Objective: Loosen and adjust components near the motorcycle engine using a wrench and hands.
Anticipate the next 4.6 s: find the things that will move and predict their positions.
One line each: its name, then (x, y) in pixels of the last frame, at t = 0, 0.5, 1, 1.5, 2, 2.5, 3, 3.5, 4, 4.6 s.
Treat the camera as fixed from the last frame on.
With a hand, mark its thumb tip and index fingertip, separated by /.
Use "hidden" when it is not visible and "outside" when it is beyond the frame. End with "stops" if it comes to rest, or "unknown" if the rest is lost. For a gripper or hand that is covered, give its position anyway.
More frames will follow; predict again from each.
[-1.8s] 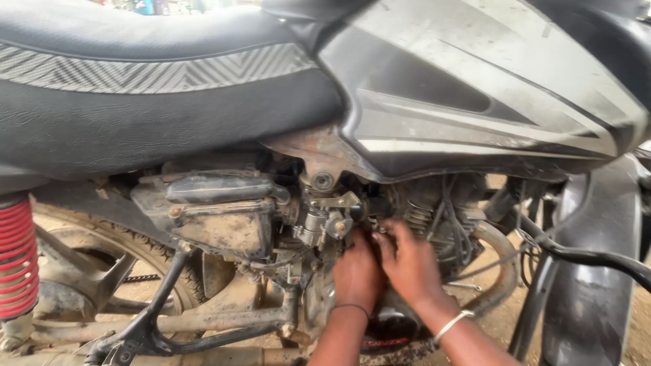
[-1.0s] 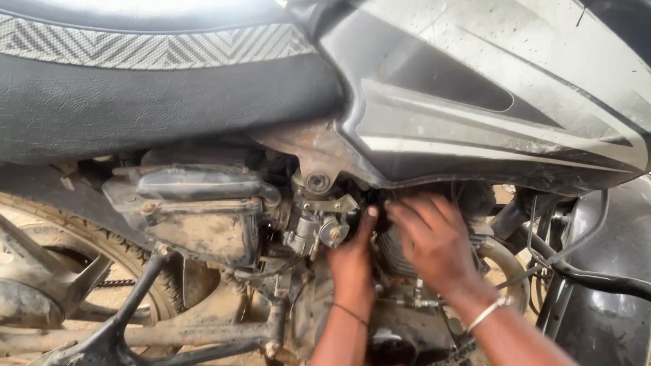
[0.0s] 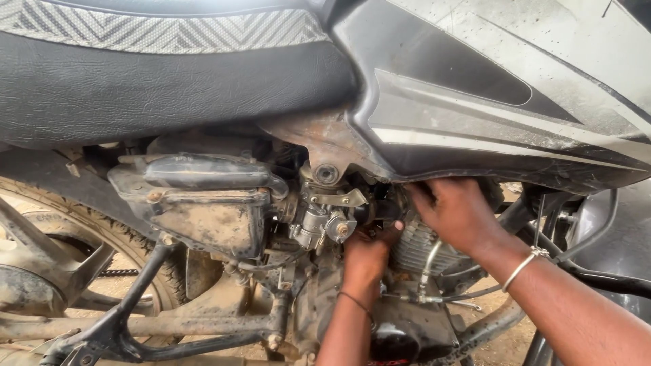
left hand: (400, 225)/(389, 212) (398, 223)/(390, 211) (398, 222)/(393, 218) (386, 228)/(378, 220) (386, 230)/(378, 225) (381, 225)/(384, 225) (379, 228)/(379, 227) stops
right hand: (411, 194)/(407, 175) (400, 203)/(398, 199) (395, 213)/(384, 188) (399, 208)/(379, 189) (396, 211)/(391, 186) (393, 210)/(390, 185) (400, 214)/(392, 190) (398, 217)/(392, 193) (405, 220)/(395, 193) (399, 224)/(394, 195)

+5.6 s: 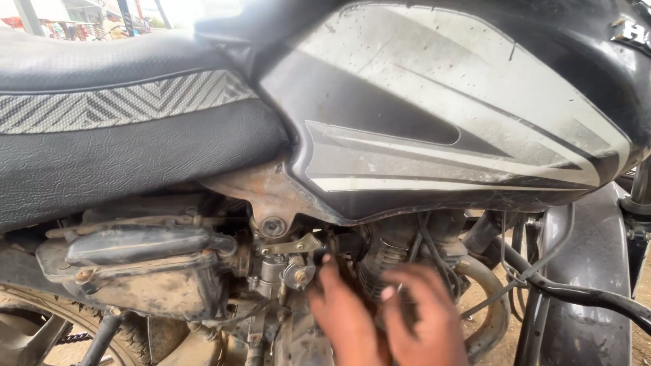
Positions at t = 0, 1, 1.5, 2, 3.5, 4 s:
small silver wrench: (399, 292) (419, 288) hidden hidden (290, 312) (338, 324)
left hand: (324, 257)/(332, 270) (346, 269)/(342, 258) (346, 268)/(347, 258) (343, 261)/(346, 254) (301, 295)/(308, 291) (331, 276)/(328, 265)
right hand: (389, 292)/(388, 273) (422, 302)/(416, 288) unknown

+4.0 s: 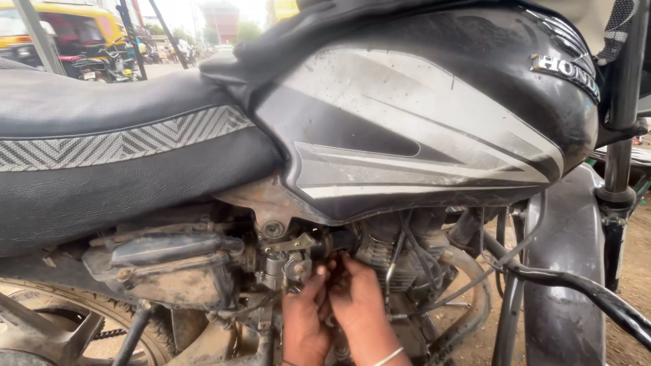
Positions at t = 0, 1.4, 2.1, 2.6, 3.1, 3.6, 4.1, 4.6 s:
left hand: (322, 272)/(321, 263) (319, 256)/(321, 262) (317, 256)/(317, 262) stops
right hand: (347, 257)/(341, 256) (340, 261)/(329, 262) (337, 260)/(328, 261) (336, 261)/(325, 264) (335, 260)/(324, 267) stops

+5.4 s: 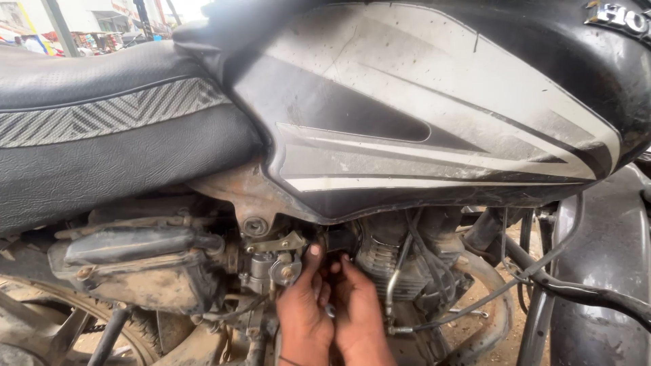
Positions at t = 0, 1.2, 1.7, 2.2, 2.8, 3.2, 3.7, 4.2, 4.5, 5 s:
left hand: (316, 252)/(311, 260) (317, 247)/(316, 253) (319, 250)/(315, 256) (318, 250)/(313, 256) (319, 247)/(315, 253) (319, 250)/(316, 260) (322, 250)/(318, 260) (324, 250)/(322, 256) (326, 253)/(328, 259) (330, 260)/(327, 259)

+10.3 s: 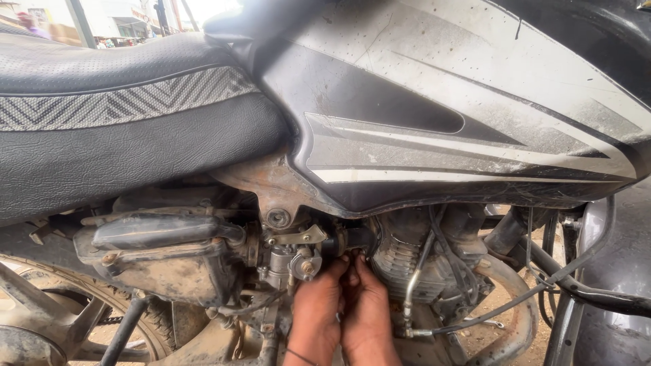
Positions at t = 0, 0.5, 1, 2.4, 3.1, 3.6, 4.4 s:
small silver wrench: hidden hidden hidden (440, 314) (420, 322) (416, 318) (364, 238)
left hand: (342, 260)/(345, 265) (339, 261)/(344, 268) (325, 277)/(336, 273) (393, 234)/(378, 216) (370, 220)/(354, 212) (363, 221)/(348, 213) (357, 237)/(368, 230)
right hand: (362, 257)/(354, 269) (361, 255)/(354, 271) (339, 294)/(338, 277) (447, 333)/(438, 334) (427, 337)/(414, 336) (420, 334)/(410, 335) (389, 258)/(371, 240)

